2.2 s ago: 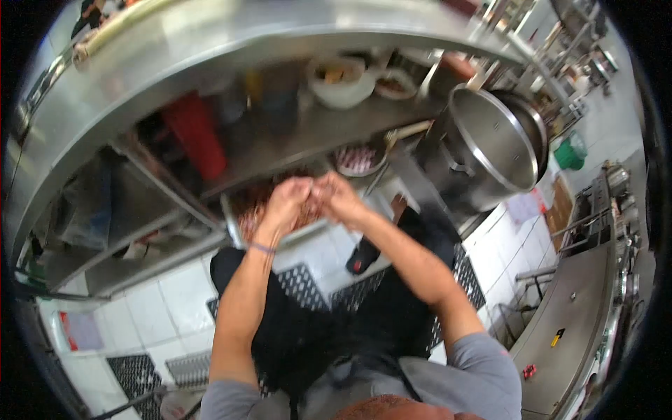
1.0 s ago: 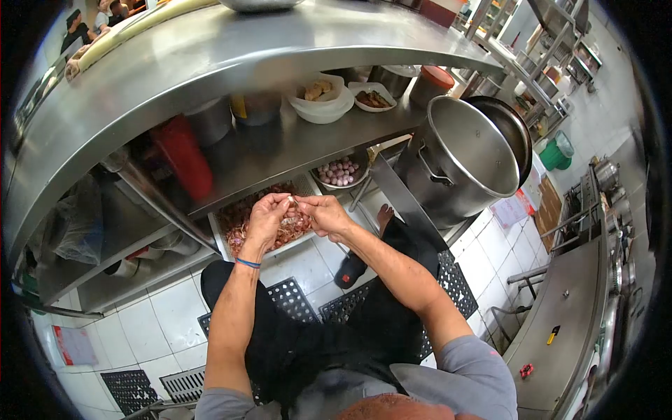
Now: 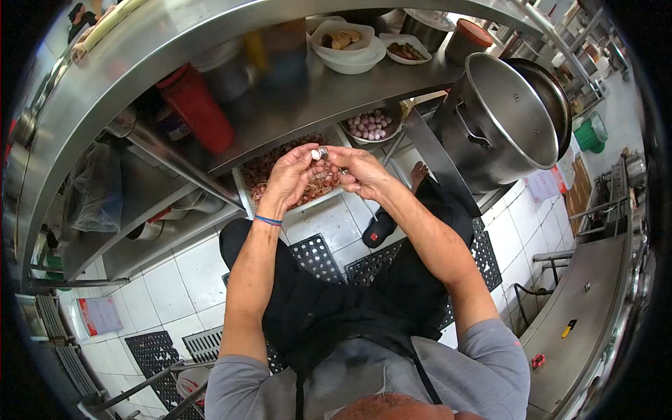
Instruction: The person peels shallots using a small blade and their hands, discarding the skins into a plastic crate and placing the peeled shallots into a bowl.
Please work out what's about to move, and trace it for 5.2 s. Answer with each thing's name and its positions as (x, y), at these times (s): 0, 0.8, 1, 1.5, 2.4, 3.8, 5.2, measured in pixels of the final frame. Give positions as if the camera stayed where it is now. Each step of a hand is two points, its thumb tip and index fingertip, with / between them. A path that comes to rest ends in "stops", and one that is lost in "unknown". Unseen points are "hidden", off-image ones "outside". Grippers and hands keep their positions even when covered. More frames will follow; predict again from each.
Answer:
left hand: (310, 152)/(318, 147) (311, 156)/(316, 150) (310, 155)/(315, 151) (314, 155)/(316, 154) (311, 154)/(317, 148) (308, 154)/(316, 147) (318, 163)/(320, 151)
right hand: (334, 154)/(325, 151) (324, 164)/(317, 155) (326, 159)/(317, 156) (327, 157)/(319, 157) (326, 159)/(319, 154) (332, 154)/(324, 152) (330, 155)/(329, 158)

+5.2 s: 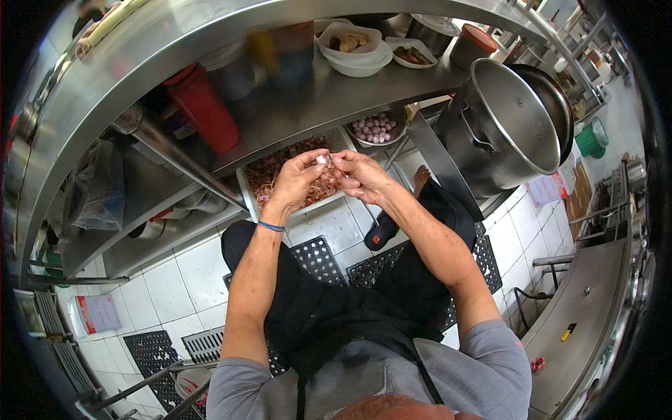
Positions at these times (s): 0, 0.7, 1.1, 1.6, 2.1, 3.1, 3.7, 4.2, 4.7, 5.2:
small metal blade: (334, 164) hidden hidden (334, 164) (333, 163) (330, 159) hidden hidden (331, 159) (345, 146)
left hand: (325, 166)/(327, 153) (328, 170)/(329, 156) (326, 169)/(327, 154) (323, 163)/(326, 149) (324, 160)/(328, 152) (316, 156)/(323, 155) (314, 156)/(321, 155) (317, 158)/(324, 158) (319, 158)/(326, 152) (306, 157)/(312, 149)
right hand: (338, 158)/(336, 161) (332, 161)/(333, 164) (329, 162)/(329, 166) (337, 154)/(337, 160) (336, 157)/(335, 162) (330, 162)/(326, 158) (327, 165)/(323, 160) (327, 164)/(326, 165) (335, 153)/(332, 157) (347, 145)/(347, 149)

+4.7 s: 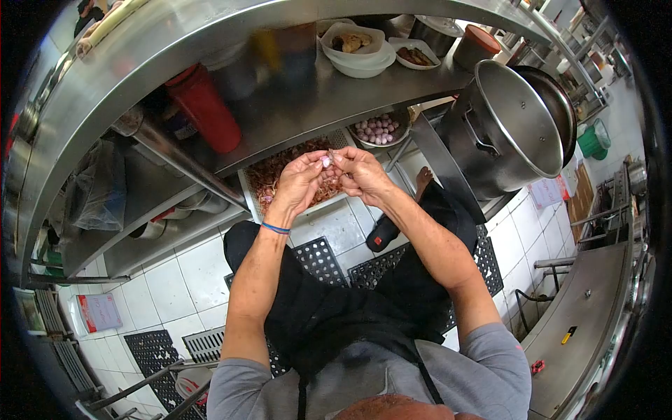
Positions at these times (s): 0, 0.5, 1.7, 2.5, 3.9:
small shallot: (326, 162) (313, 159) (290, 162) hidden hidden
small metal blade: (334, 161) (347, 148) (344, 170) hidden (353, 162)
left hand: (321, 160)/(328, 154) (308, 159)/(315, 150) (286, 161)/(291, 153) (279, 166)/(281, 156) (280, 168)/(283, 157)
right hand: (338, 155)/(335, 159) (350, 147)/(350, 151) (344, 178)/(341, 167) (358, 159)/(359, 158) (361, 170)/(361, 164)

